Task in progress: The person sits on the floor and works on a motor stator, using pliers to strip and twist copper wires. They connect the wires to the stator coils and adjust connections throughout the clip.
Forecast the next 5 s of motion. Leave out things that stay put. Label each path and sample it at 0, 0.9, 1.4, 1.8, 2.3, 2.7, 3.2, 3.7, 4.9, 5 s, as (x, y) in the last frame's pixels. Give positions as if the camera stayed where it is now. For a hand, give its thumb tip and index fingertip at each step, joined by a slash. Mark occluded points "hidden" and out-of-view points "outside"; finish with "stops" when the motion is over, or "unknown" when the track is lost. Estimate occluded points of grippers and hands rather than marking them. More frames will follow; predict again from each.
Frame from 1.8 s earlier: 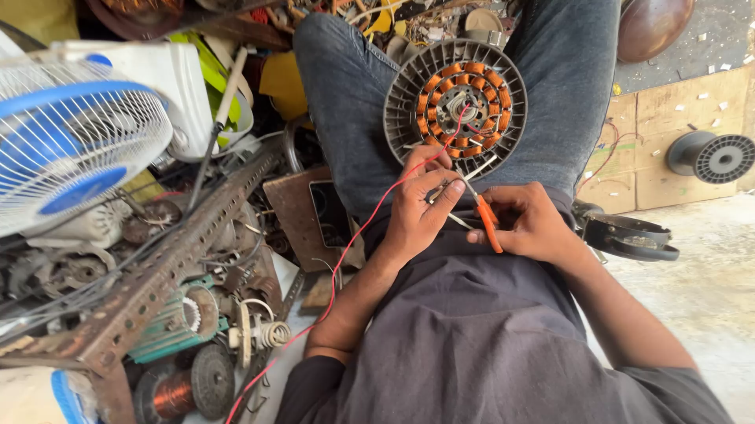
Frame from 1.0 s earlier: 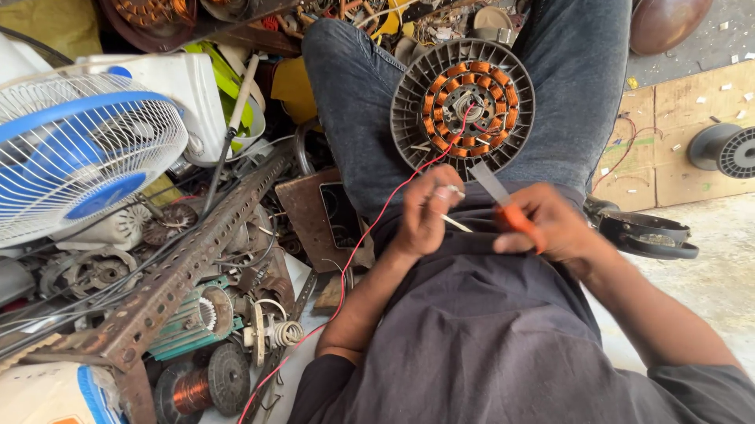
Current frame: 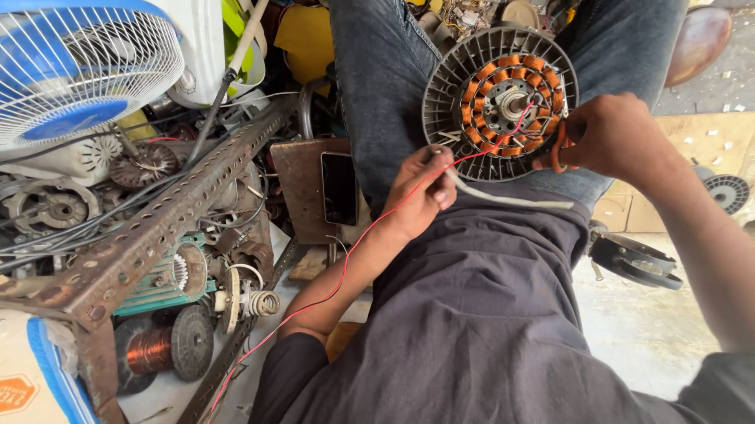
orange-handled scissors: (562, 132) (540, 120) (537, 130) (545, 125) (555, 110) stops
long white insulation sleeve: (505, 200) outside outside outside hidden hidden hidden hidden hidden hidden
short white sleeve piece: hidden hidden hidden hidden hidden hidden hidden (450, 121) (560, 107) (560, 108)
copper-coil motor stator with red lead: (513, 106) (513, 106) (513, 106) (513, 106) (513, 106) (513, 106) (513, 106) (513, 106) (504, 75) (502, 77)
left hand: (441, 157)/(447, 162) outside outside outside unknown
right hand: (541, 165)/(572, 148) (529, 155)/(539, 156) (536, 152)/(539, 152) (537, 161)/(539, 154) (580, 133)/(591, 120) (557, 153)/(576, 128) (541, 159)/(546, 151) (542, 154)/(548, 148) (545, 112)/(553, 104) (542, 114)/(551, 105)

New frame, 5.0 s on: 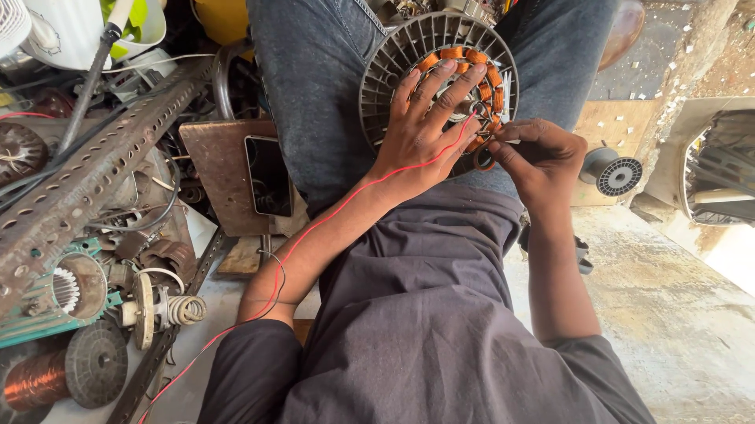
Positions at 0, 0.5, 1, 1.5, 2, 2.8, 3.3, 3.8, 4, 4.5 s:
short white sleeve piece: (511, 141) (507, 142) (504, 140) (514, 141) (505, 138) (489, 137) (486, 145) (483, 152) hidden hidden
copper-coil motor stator with red lead: (458, 100) (458, 104) (463, 105) (458, 122) (459, 120) (457, 123) (457, 115) (466, 112) stops
left hand: (476, 131)/(473, 123) (473, 130)/(477, 124) (475, 135)/(478, 125) (477, 136)/(498, 96) (477, 128)/(497, 90) (468, 142)/(475, 96) (475, 155)/(482, 143) (473, 144)/(477, 130) (475, 143)/(476, 134) (476, 145)/(474, 137)
right hand: (493, 144)/(503, 136) (491, 143)/(500, 139) (492, 143)/(498, 139) (497, 143)/(505, 142) (489, 139)/(497, 134) (490, 145)/(499, 130) (488, 155)/(494, 150) (482, 160)/(488, 146) (480, 155)/(484, 149) (497, 151)/(511, 135)

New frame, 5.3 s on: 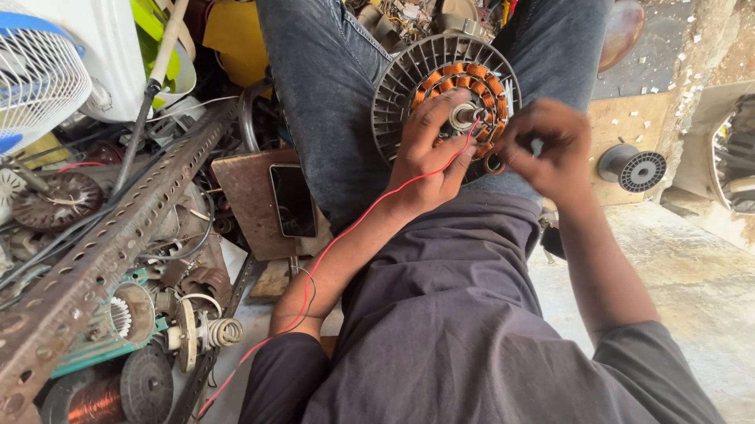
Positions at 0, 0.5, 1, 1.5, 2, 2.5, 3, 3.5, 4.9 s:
copper-coil motor stator with red lead: (460, 111) (458, 112) (451, 110) (453, 109) (456, 110) (459, 110) (455, 114) (453, 115) (451, 124)
left hand: (471, 149)/(472, 138) (468, 148)/(470, 137) (472, 148)/(476, 136) (472, 147)/(474, 135) (478, 148)/(485, 117) (480, 148)/(490, 122) (478, 151)/(489, 122) (473, 151)/(485, 121) (461, 158)/(486, 133)
right hand: (498, 142)/(505, 140) (496, 139)/(499, 133) (496, 148)/(499, 148) (500, 139)/(500, 136) (502, 138)/(505, 138) (506, 137)/(506, 133) (497, 134)/(502, 132) (484, 157)/(486, 142) (480, 175)/(485, 162)

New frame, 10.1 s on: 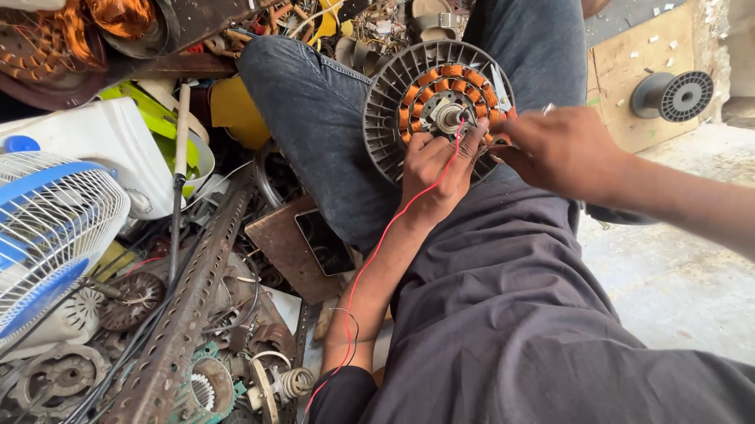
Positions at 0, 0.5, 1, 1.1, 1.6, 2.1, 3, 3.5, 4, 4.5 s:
copper-coil motor stator with red lead: (448, 113) (448, 114) (446, 115) (444, 114) (446, 114) (446, 116) (451, 115) (460, 115) (469, 115) (474, 113)
right hand: (496, 154)/(495, 138) (492, 155)/(502, 146) (493, 153)/(493, 159) (493, 158)/(495, 164) (490, 144)/(488, 147) (487, 140)/(490, 151) (493, 136)/(490, 153) (499, 146)/(507, 134) (511, 142)/(507, 130) (507, 137)/(503, 128)

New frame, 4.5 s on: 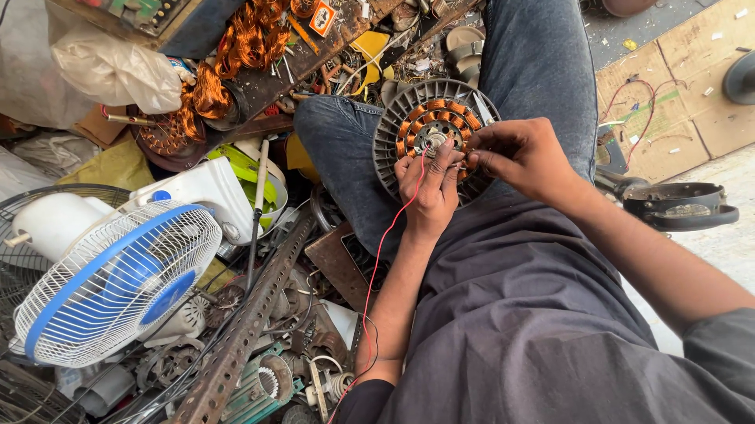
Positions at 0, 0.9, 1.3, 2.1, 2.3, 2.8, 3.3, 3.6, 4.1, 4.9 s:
left hand: (458, 160)/(450, 137) (434, 173)/(418, 158) (441, 170)/(429, 158) (443, 174)/(443, 160) (442, 174)/(448, 157) (450, 175)/(456, 159) (445, 172)/(449, 161) (443, 170)/(448, 162) (440, 172)/(445, 161) (439, 176)/(445, 165)
right hand: (477, 156)/(473, 148) (443, 170)/(443, 155) (451, 161)/(450, 151) (454, 174)/(452, 155) (456, 176)/(452, 154) (479, 170)/(468, 157) (464, 166)/(460, 154) (465, 170)/(460, 157) (465, 170)/(457, 158) (465, 178)/(456, 165)

